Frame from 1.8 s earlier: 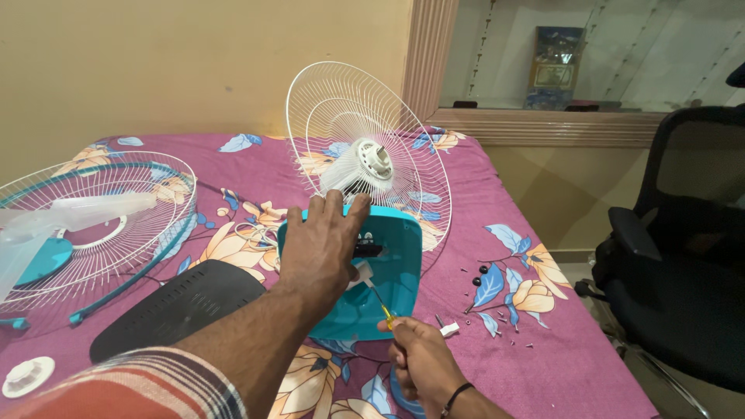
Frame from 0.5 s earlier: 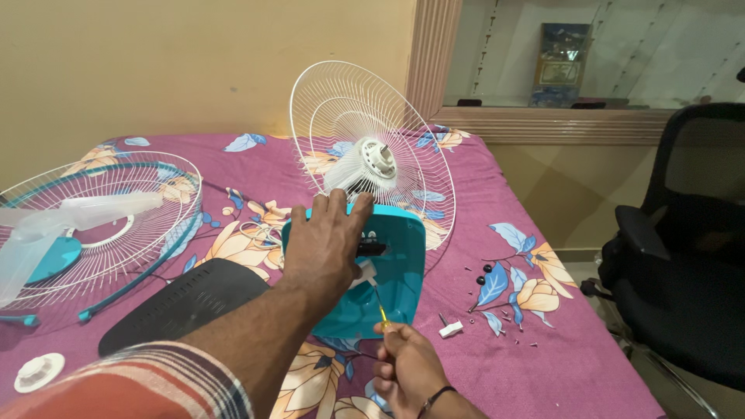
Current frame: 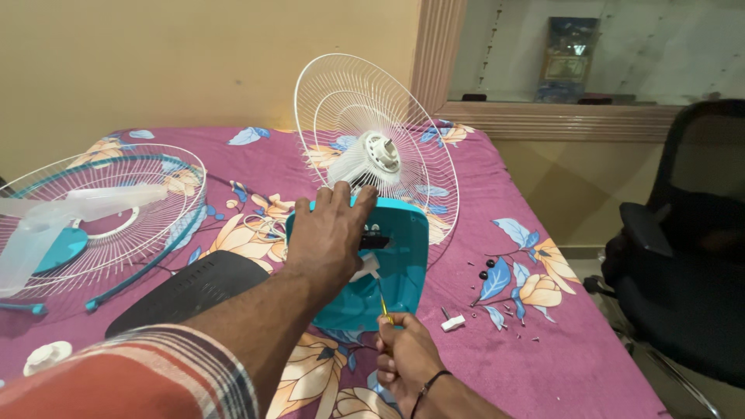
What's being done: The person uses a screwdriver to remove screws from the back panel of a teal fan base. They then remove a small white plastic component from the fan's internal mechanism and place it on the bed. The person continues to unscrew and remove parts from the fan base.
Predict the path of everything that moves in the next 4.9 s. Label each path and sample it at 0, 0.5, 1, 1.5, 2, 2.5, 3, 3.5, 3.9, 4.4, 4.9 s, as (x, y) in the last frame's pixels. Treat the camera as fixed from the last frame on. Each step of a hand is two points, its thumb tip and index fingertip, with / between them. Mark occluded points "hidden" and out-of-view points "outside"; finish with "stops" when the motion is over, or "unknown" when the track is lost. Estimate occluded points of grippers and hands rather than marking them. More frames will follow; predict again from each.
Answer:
yellow-handled screwdriver: (385, 312) (382, 310) (387, 304) (384, 309) (375, 334) (377, 304) (390, 307) (385, 332) (386, 305) (382, 308) (389, 323)
table fan with teal base and white rear grille: (365, 232) (362, 231) (356, 225) (349, 228) stops
left hand: (357, 260)/(372, 189) (350, 239)/(370, 194) (345, 239)/(366, 193) (336, 241)/(357, 195) (329, 248)/(350, 197) (324, 250)/(343, 198) (328, 245)/(348, 195) (337, 256)/(350, 196) (344, 252)/(355, 197) (338, 247)/(359, 192) (331, 246)/(348, 195)
right hand: (381, 320)/(382, 322) (380, 323)/(371, 327) (383, 314)/(391, 316) (379, 318)/(389, 312) (380, 308)/(367, 316) (374, 308)/(364, 327) (380, 317)/(392, 313) (388, 313)/(374, 329) (390, 316)/(380, 335) (370, 313)/(371, 322) (390, 307)/(372, 313)

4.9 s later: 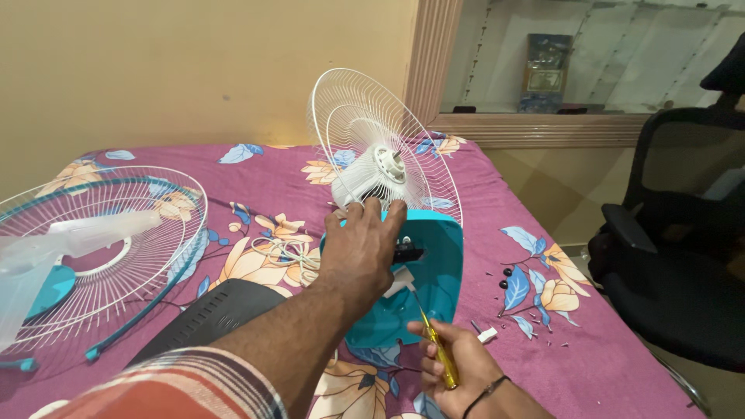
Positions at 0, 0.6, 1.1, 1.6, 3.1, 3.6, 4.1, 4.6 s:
yellow-handled screwdriver: (433, 338) (423, 311) (424, 315) (428, 334) (434, 333) (435, 333) (429, 327) (435, 316)
left hand: (379, 264)/(396, 210) (379, 266)/(397, 208) (386, 270)/(399, 207) (387, 269)/(398, 206) (392, 271)/(396, 207) stops
right hand: (433, 321)/(414, 329) (424, 317)/(423, 332) (421, 323)/(426, 333) (432, 329)/(419, 339) (438, 327)/(421, 325) (442, 328)/(422, 328) (432, 331)/(420, 329) (433, 321)/(434, 307)

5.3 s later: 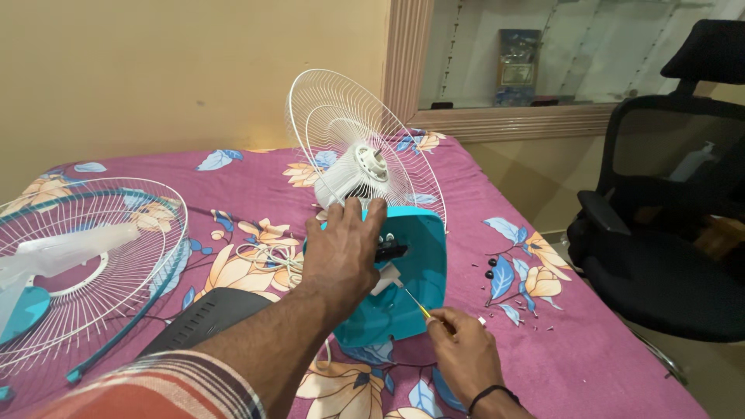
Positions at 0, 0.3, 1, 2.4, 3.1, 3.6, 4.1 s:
yellow-handled screwdriver: (426, 313) (423, 313) (416, 320) (421, 326) (435, 295) (420, 322) (419, 321)
right hand: (433, 321)/(433, 318) (430, 320)/(429, 317) (419, 311)/(409, 327) (422, 318)/(405, 325) (426, 298)/(428, 307) (418, 335)/(415, 315) (422, 339)/(417, 319)

